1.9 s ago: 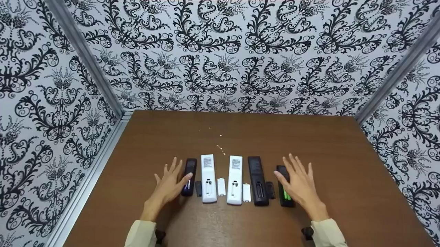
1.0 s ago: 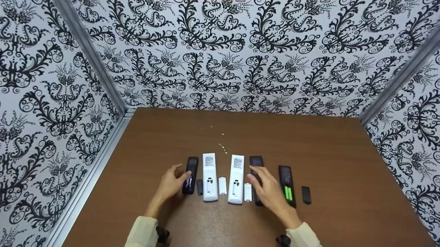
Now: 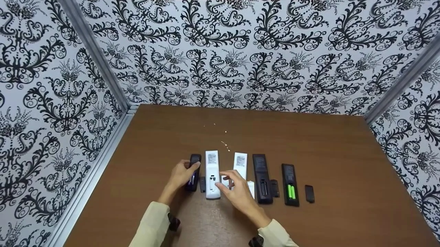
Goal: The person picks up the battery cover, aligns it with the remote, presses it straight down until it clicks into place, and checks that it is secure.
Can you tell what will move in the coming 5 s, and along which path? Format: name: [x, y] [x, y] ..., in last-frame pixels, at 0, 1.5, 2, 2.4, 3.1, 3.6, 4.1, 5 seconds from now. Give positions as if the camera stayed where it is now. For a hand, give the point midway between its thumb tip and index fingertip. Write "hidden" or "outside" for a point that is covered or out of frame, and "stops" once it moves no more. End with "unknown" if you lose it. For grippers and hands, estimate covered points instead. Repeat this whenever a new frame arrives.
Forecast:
small black battery cover: [203, 185] [203, 185] [202, 183] [202, 181] [201, 181] [200, 172] [195, 176] [193, 178]
right hand: [219, 181] [203, 191] [204, 191] [200, 189] [197, 187] [200, 172] [194, 172] [193, 172]

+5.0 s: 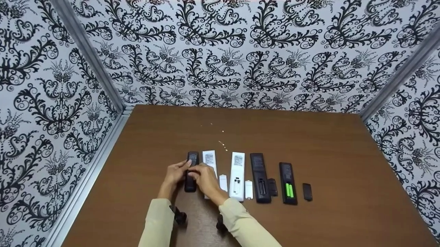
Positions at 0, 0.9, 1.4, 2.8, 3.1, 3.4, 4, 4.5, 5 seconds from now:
left hand: [191, 162] [191, 162] [190, 162] [192, 162] [192, 165] [191, 166] [190, 166] [190, 159] [201, 164]
right hand: [190, 173] [191, 171] [193, 170] [193, 171] [193, 173] [193, 174] [193, 175] [200, 176] [211, 180]

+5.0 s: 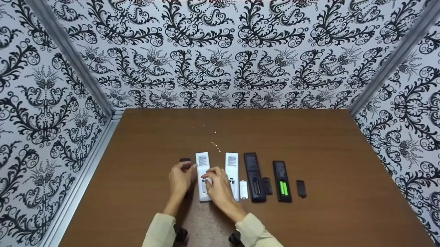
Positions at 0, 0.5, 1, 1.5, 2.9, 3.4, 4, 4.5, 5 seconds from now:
white battery cover: [217, 184] [217, 184] [217, 183] [217, 184] [214, 177] [212, 176] [207, 184] stops
left hand: [194, 166] [202, 169] stops
right hand: [205, 182] [213, 187] [216, 189] [219, 192] [214, 187] [215, 176] [209, 175] [205, 179] [205, 179]

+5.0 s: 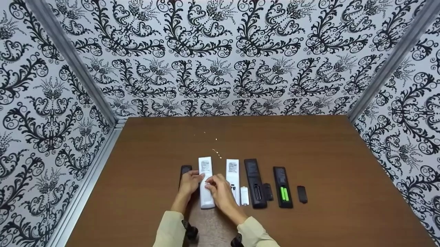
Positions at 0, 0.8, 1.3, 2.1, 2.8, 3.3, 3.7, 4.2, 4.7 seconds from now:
left hand: [204, 176] [203, 176] [203, 175] [205, 176] [207, 175] [207, 176] [205, 173] [214, 171] [227, 173]
right hand: [206, 186] [206, 186] [207, 186] [207, 184] [208, 184] [207, 185] [208, 185] [224, 184] [237, 193]

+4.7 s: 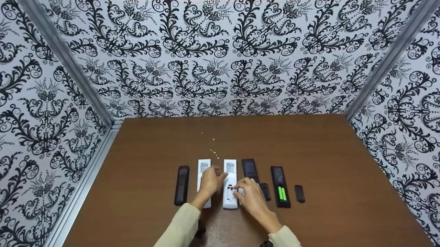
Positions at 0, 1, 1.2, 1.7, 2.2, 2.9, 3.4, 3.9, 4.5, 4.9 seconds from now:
white battery cover: [241, 193] [242, 194] [242, 194] [241, 190] [239, 190] [236, 191] [233, 194] stops
right hand: [235, 193] [242, 204] [243, 206] [240, 199] [237, 200] [234, 189] [232, 187] stops

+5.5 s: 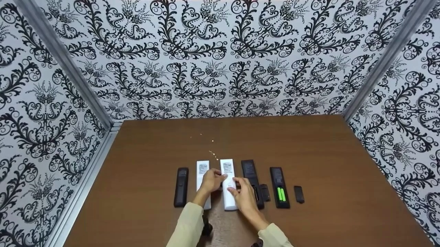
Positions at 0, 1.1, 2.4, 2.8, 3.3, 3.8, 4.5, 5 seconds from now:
wide black battery cover: [265, 193] [265, 193] [265, 193] [265, 193] [265, 191] [264, 191] [267, 185] [266, 183]
left hand: [225, 177] [228, 180] [237, 176] [250, 181] [251, 176] stops
right hand: [232, 185] [233, 185] [251, 192] [264, 196] [266, 200] [268, 202] [266, 194] [268, 185]

